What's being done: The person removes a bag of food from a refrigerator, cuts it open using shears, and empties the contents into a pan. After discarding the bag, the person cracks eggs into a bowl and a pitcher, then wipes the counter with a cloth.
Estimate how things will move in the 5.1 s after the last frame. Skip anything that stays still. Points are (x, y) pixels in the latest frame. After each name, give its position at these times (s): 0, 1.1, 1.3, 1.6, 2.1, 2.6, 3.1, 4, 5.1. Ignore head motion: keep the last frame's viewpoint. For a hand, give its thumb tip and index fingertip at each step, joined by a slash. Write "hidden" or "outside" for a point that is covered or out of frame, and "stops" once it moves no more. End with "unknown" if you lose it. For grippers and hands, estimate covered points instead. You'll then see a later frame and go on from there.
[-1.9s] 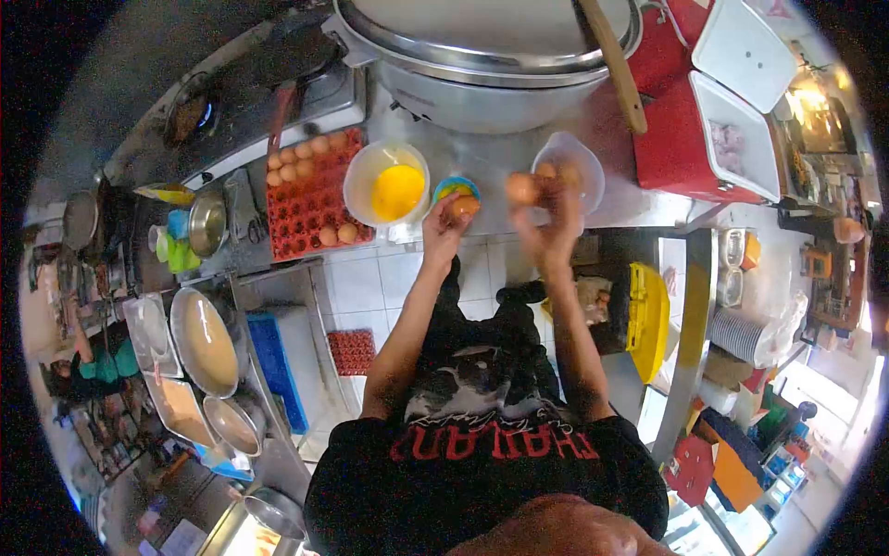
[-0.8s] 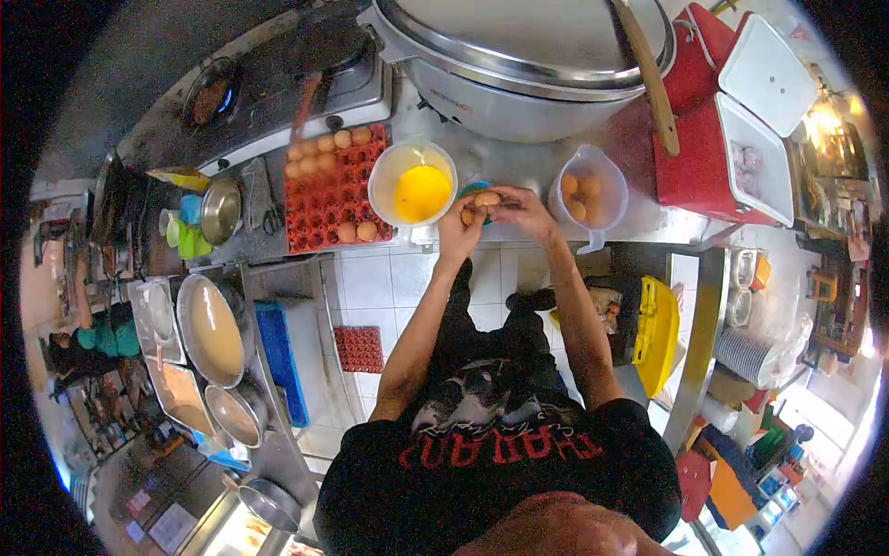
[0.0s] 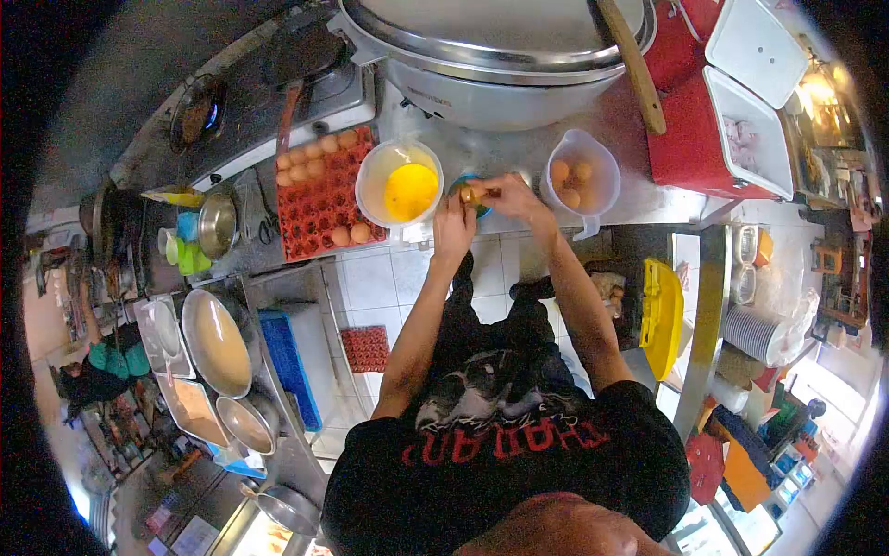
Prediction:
small blue bowl: (469, 195) (469, 195) (469, 195) (467, 196) (467, 160) (419, 152) (486, 186) stops
brown egg: hidden hidden (429, 279) (376, 312) (370, 311) (370, 308) (409, 283) (470, 247) (489, 199)
brown egg: (471, 195) (651, 311) hidden hidden hidden hidden hidden hidden hidden
left hand: (469, 206)/(459, 191) (512, 265)/(515, 246) (429, 262)/(434, 249) (365, 292)/(371, 282) (358, 295)/(363, 286) (355, 297)/(363, 284) (398, 283)/(403, 268) (458, 251)/(467, 232) (490, 208)/(485, 187)
right hand: (481, 201)/(471, 188) (656, 319)/(671, 311) (516, 247)/(540, 209) (470, 220)/(474, 170) (483, 190)/(468, 126) (409, 170)/(377, 151) (487, 213)/(501, 166) (563, 179)/(567, 176) (590, 180)/(600, 165)

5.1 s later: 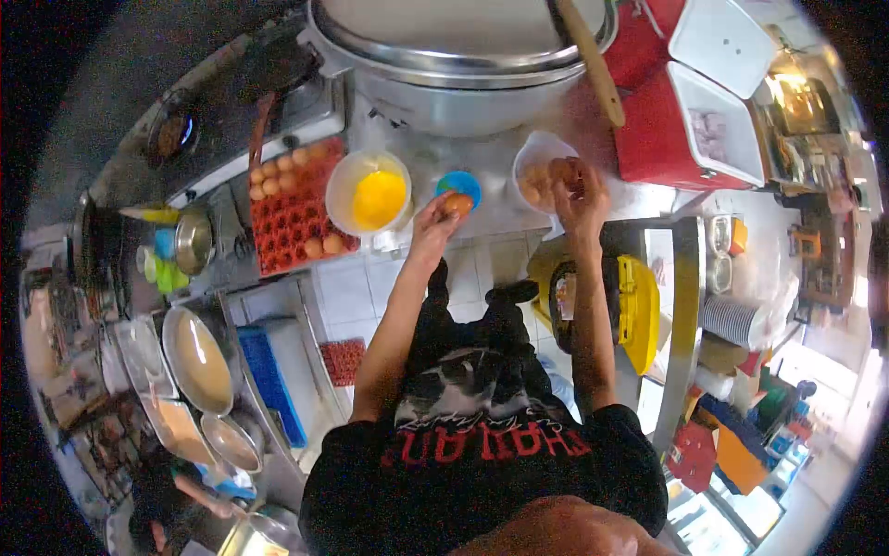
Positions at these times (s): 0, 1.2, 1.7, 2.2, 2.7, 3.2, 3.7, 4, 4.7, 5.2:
brown egg: (457, 204) (447, 201) (437, 204) (443, 194) (453, 211) hidden hidden hidden (454, 213) (477, 215)
brown egg: (563, 171) (469, 186) (461, 190) (460, 180) (467, 199) (465, 195) (462, 199) (462, 197) (478, 202) hidden
left hand: (459, 213)/(453, 193) (449, 203)/(448, 185) (457, 200)/(449, 191) (457, 190)/(448, 176) (458, 209)/(456, 199) (461, 205)/(454, 197) (454, 209)/(450, 197) (452, 208)/(448, 198) (470, 213)/(466, 194) (615, 325)/(632, 314)
right hand: (555, 179)/(565, 165) (479, 188)/(477, 176) (466, 200)/(464, 179) (464, 189)/(460, 173) (469, 208)/(461, 199) (465, 205)/(462, 192) (467, 209)/(460, 189) (469, 210)/(459, 185) (481, 216)/(486, 198) (624, 332)/(633, 328)

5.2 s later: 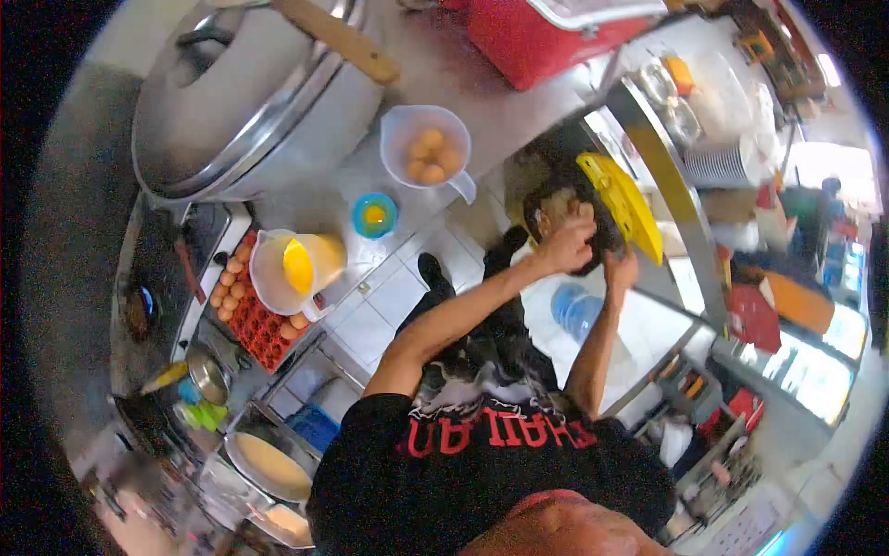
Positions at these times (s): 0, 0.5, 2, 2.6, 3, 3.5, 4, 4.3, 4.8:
brown egg: (369, 235) (386, 225) (367, 220) (358, 230) (357, 229) (356, 238) (357, 234) (360, 240) (366, 250)
brown egg: hidden hidden (419, 135) (350, 218) (371, 210) (369, 214) (362, 217) (363, 216) (375, 222)
left hand: (587, 243)/(599, 222) (382, 239)/(381, 207) (374, 229)/(359, 206) (369, 228)/(351, 210) (363, 231)/(354, 215) (367, 227)/(359, 223) (365, 228)/(355, 218) (364, 223)/(352, 212) (365, 228)/(343, 207)
right hand: (606, 241)/(615, 231) (430, 151)/(427, 141) (423, 147)/(415, 129) (363, 225)/(352, 207) (379, 201)/(368, 200) (377, 220)/(365, 199) (368, 223)/(353, 209) (375, 220)/(355, 209) (374, 226)/(353, 203)

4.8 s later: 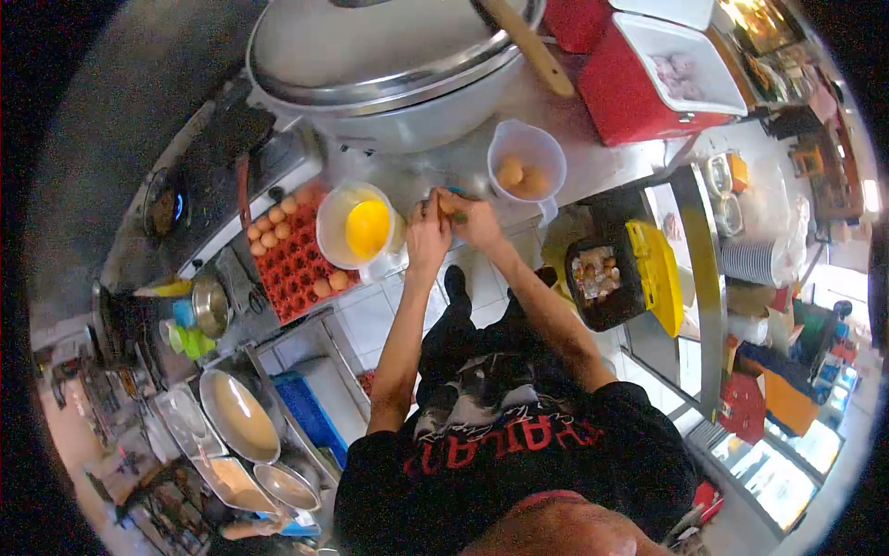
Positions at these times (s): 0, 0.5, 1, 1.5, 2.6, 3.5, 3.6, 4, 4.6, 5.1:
brown egg: (437, 236) (442, 248) (418, 256) (431, 250) (446, 213) (431, 220) (432, 220) (435, 215) (464, 241) (436, 279)
brown egg: (456, 214) (631, 258) hidden hidden hidden hidden hidden hidden hidden hidden
brown egg: hidden hidden hidden (528, 157) (468, 189) (448, 206) (447, 207) (447, 205) (475, 216) hidden
left hand: (444, 216)/(432, 189) (437, 235)/(439, 224) (414, 259)/(414, 238) (428, 253)/(426, 235) (451, 224)/(441, 200) (448, 216)/(435, 203) (448, 218)/(436, 206) (443, 215)/(437, 201) (477, 238)/(463, 200) (456, 279)/(449, 251)
right hand: (452, 218)/(443, 189) (654, 261)/(665, 242) (510, 179)/(513, 175) (534, 167)/(527, 151) (469, 203)/(477, 175) (457, 212)/(452, 195) (458, 215)/(451, 197) (457, 216)/(444, 196) (481, 235)/(485, 201) (598, 268)/(611, 243)

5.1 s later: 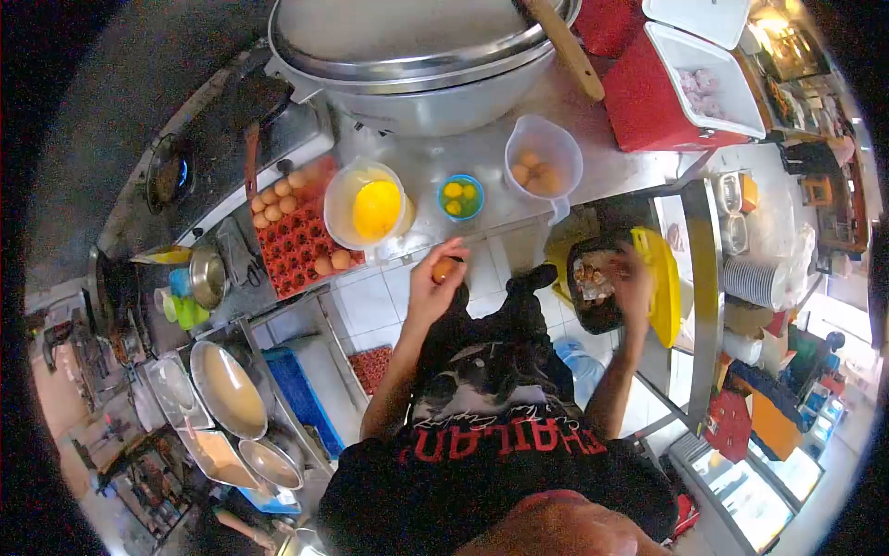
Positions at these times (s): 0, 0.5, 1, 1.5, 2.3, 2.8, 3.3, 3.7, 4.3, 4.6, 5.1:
small blue bowl: (460, 196) (453, 195) (391, 190) (349, 200) (450, 190) stops
brown egg: (444, 267) (373, 320) (367, 320) (365, 325) (423, 268) (434, 257) (457, 206) (467, 196) (471, 227) (473, 235) (439, 208)
brown egg: hidden hidden hidden hidden hidden hidden (555, 151) (547, 178) (556, 180) (554, 180) (454, 193)
left hand: (464, 269)/(460, 240) (387, 309)/(381, 290) (371, 308)/(367, 292) (368, 316)/(364, 296) (419, 272)/(420, 248) (431, 259)/(432, 237) (455, 211)/(453, 191) (468, 200)/(471, 185) (471, 231)/(475, 216) (473, 242)/(473, 220) (450, 205)/(441, 185)
right hand: (605, 271)/(620, 248) (456, 219)/(458, 169) (422, 214)/(387, 152) (346, 217)/(327, 204) (497, 182)/(509, 166) (526, 171)/(538, 166) (550, 165)/(558, 143) (539, 184)/(550, 167) (547, 192)/(563, 174) (551, 188)/(564, 167) (454, 205)/(461, 184)

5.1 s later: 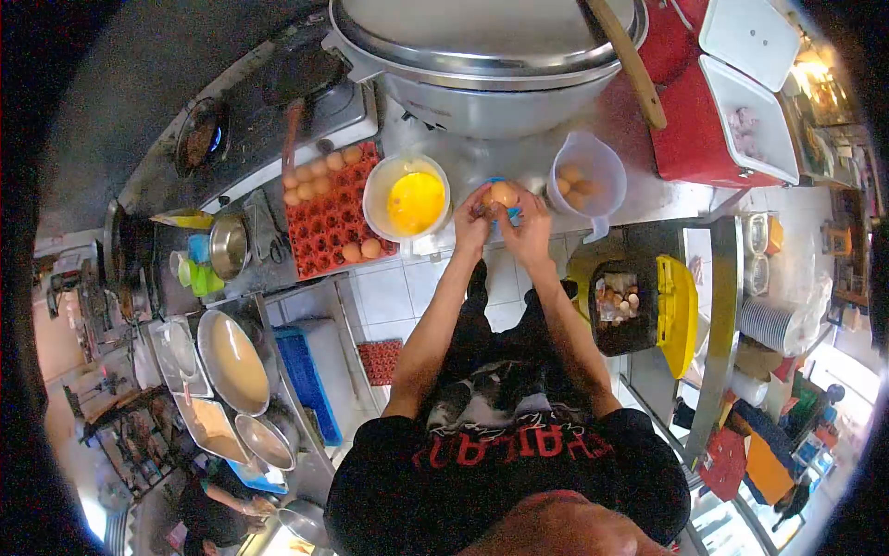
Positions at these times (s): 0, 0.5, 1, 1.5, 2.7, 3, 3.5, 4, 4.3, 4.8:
small blue bowl: (503, 203) (503, 203) (503, 203) (525, 203) (523, 195) stops
brown egg: (485, 207) (490, 199) (482, 215) (493, 215) hidden hidden hidden (478, 250) (372, 281) (275, 254)
brown egg: (504, 195) (506, 181) (487, 187) (516, 206) (528, 201) (529, 202) (525, 202) hidden hidden hidden
left hand: (496, 206)/(490, 185) (494, 205)/(491, 188) (470, 206)/(478, 200) (501, 211)/(500, 204) (523, 207)/(523, 194) (518, 208)/(522, 188) (513, 222)/(516, 193) (481, 234)/(486, 230) (374, 267)/(382, 264) (272, 242)/(272, 245)
right hand: (502, 206)/(513, 187) (515, 179)/(511, 170) (487, 193)/(484, 181) (519, 205)/(517, 196) (528, 209)/(525, 202) (534, 212)/(531, 195) (524, 219)/(529, 196) (609, 198)/(630, 179) (526, 242)/(526, 230) (479, 278)/(478, 271)

